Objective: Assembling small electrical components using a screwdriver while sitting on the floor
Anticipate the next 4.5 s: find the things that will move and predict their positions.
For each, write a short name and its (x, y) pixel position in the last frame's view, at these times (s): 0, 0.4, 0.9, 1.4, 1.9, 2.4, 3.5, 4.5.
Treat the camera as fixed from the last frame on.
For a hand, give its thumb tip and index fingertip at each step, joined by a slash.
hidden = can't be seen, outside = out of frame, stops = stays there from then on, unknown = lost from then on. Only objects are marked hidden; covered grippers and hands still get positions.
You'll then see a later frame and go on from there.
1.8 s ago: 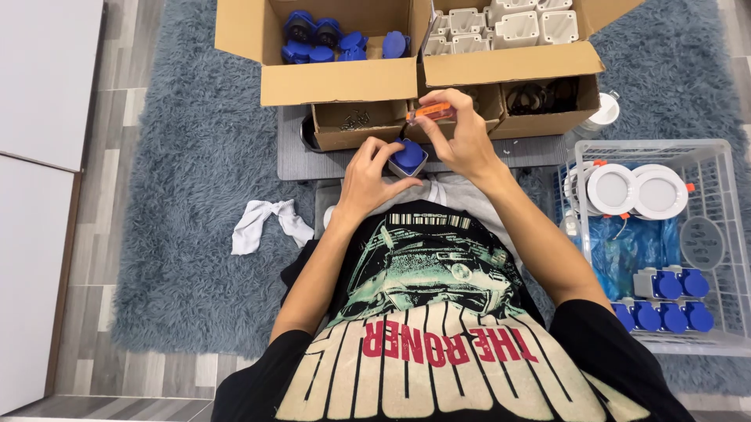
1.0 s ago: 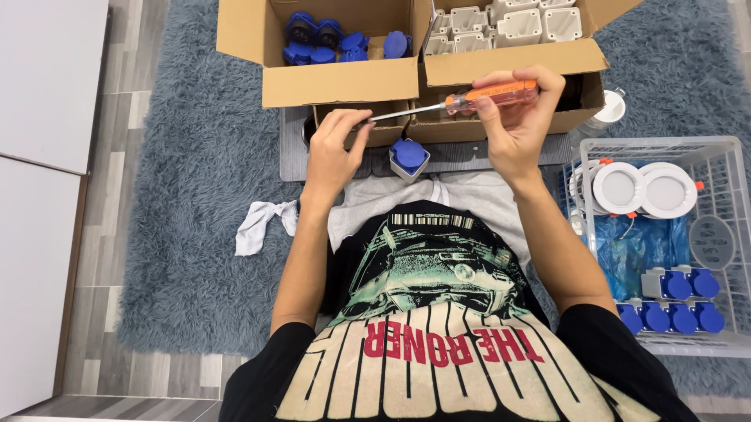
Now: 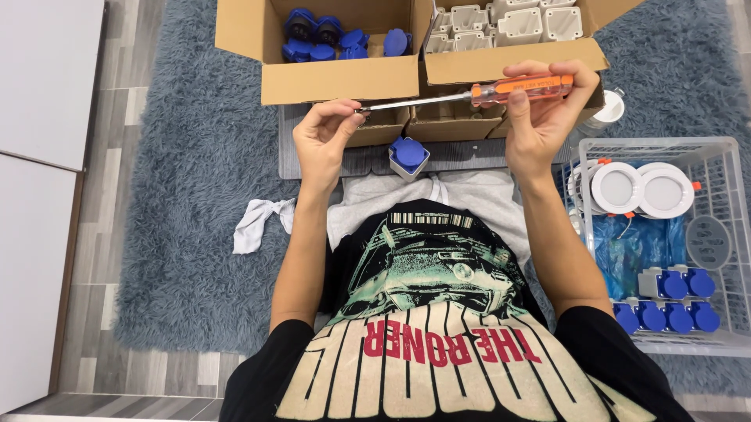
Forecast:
orange-handled screwdriver: (481, 95) (478, 95) (501, 88) (471, 98) (441, 93) (439, 89) (441, 95) (437, 95)
small metal screw: (361, 110) (360, 117) (387, 145) (424, 147) (416, 151) hidden hidden hidden
left hand: (361, 121)/(352, 112) (359, 127)/(351, 122) (389, 158)/(385, 137) (418, 178)/(414, 143) (417, 175)/(411, 148) stops
right hand: (515, 89)/(555, 70) (506, 95)/(547, 71) (527, 73)/(595, 23) (490, 73)/(512, 47) (446, 104)/(443, 37) (426, 94)/(421, 38) (438, 107)/(425, 51) (409, 89)/(416, 45)

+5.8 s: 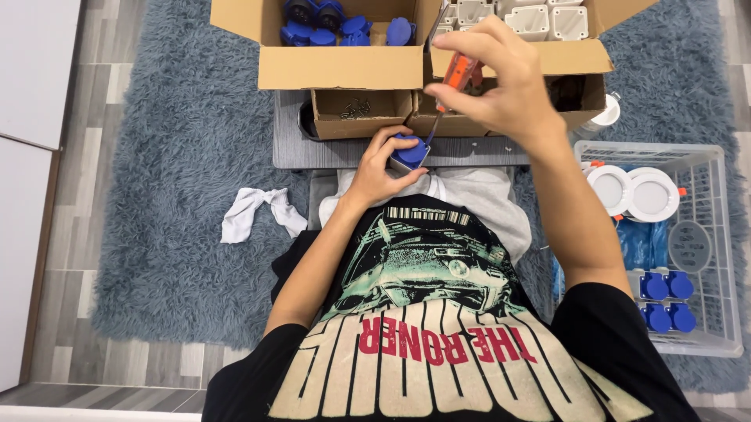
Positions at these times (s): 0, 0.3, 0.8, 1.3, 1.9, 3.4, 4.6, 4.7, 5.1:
orange-handled screwdriver: (451, 89) (453, 92) (455, 89) (453, 99) (451, 98) (452, 93) (424, 99) (424, 98) (433, 94)
left hand: (423, 172)/(415, 144) (423, 172)/(415, 144) (424, 173)/(415, 144) (423, 173)/(415, 145) (423, 173)/(415, 145) (423, 172)/(415, 144) (427, 174)/(417, 142) (428, 174)/(417, 142) (406, 140)/(391, 114)
right hand: (433, 87)/(438, 42) (450, 94)/(439, 40) (429, 84)/(442, 34) (445, 100)/(441, 50) (456, 109)/(441, 48) (442, 105)/(440, 47) (425, 101)/(442, 72) (426, 101)/(443, 71) (442, 93)/(465, 66)

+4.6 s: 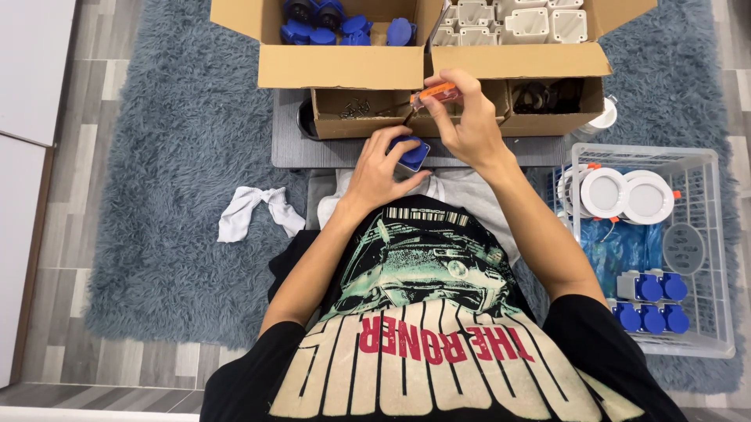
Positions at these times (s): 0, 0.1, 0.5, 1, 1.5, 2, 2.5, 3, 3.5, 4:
orange-handled screwdriver: (425, 98) (425, 98) (434, 94) (470, 87) (475, 86) (486, 86) (488, 87) (478, 96) (438, 122) (388, 113)
small metal screw: hidden hidden hidden (369, 105) (368, 103) (364, 102) (359, 103) (358, 107) (369, 162) hidden
left hand: (427, 173)/(417, 142) (428, 173)/(417, 141) (407, 140)/(392, 114) (371, 114)/(368, 93) (362, 110)/(364, 99) (359, 112)/(353, 104) (358, 116)/(350, 106) (352, 114)/(346, 107) (423, 158)/(410, 111) (397, 135)/(373, 86)
right hand: (426, 101)/(443, 72) (426, 101)/(444, 71) (442, 93)/(467, 66) (498, 78)/(534, 54) (509, 76)/(545, 53) (537, 73)/(571, 51) (539, 75)/(576, 55) (515, 93)/(557, 76) (448, 116)/(490, 75) (429, 146)/(456, 92)

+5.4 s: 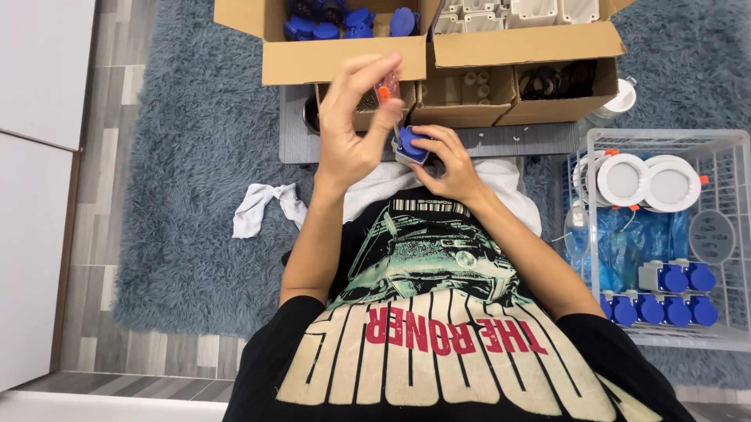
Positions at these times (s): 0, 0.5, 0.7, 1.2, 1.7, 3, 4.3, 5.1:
left hand: (406, 101)/(399, 60) (396, 99)/(402, 62) (417, 109)/(403, 69) (411, 105)/(407, 70) (389, 94)/(399, 60) (411, 110)/(407, 67) (415, 110)/(404, 68) (394, 101)/(402, 67)

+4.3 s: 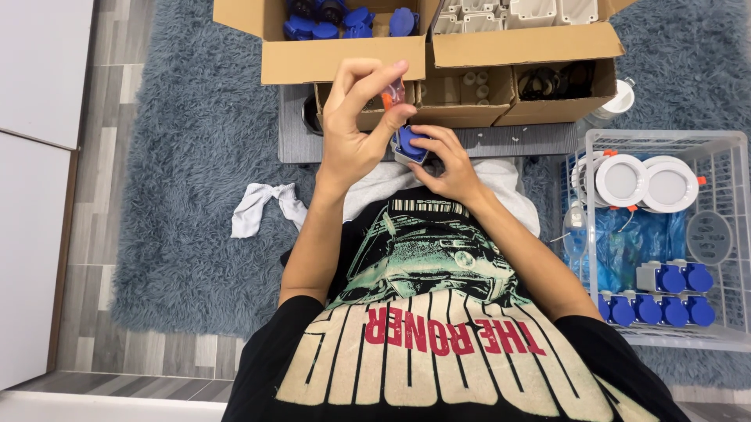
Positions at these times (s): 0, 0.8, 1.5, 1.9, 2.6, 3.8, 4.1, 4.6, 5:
orange-handled screwdriver: (393, 98) (393, 105) (392, 103) (398, 100) (393, 101) (338, 92) (329, 76) (354, 79) (312, 75)
left hand: (415, 108)/(404, 66) (395, 99)/(402, 65) (388, 98)/(401, 66) (407, 106)/(404, 67) (413, 113)/(405, 66) (349, 99)/(299, 59) (342, 80)/(295, 42) (366, 89)/(332, 50) (319, 76)/(258, 55)

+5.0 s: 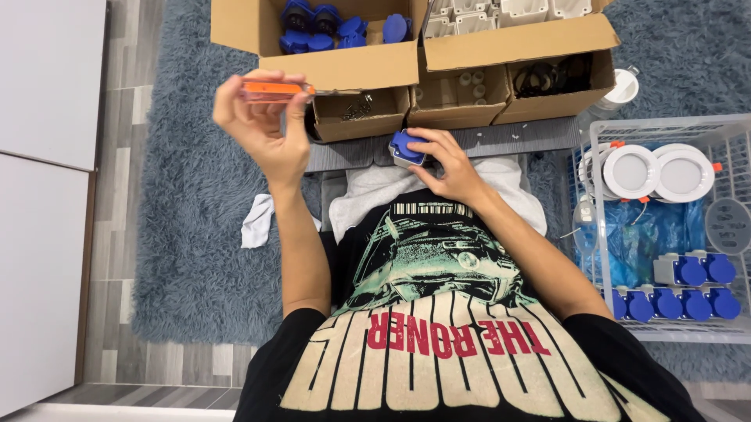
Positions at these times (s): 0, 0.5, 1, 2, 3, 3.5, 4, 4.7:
orange-handled screwdriver: (298, 90) (288, 96) (293, 95) (304, 115) (305, 122) (320, 124) (330, 126) (329, 138)
small metal screw: (366, 96) (364, 104) (371, 105) (407, 117) (415, 130) (423, 132) (429, 128) (389, 158)
left hand: (307, 90)/(243, 77) (296, 96)/(224, 83) (298, 95)/(226, 78) (295, 109)/(200, 95) (294, 118)/(194, 102) (313, 120)/(215, 101) (324, 123)/(222, 112) (340, 138)/(269, 109)
right hand: (411, 169)/(409, 147) (410, 169)/(408, 146) (409, 168)/(408, 145) (409, 123)/(407, 108) (420, 134)/(418, 120) (428, 130)/(429, 124) (432, 131)/(436, 123) (435, 177)/(399, 159)

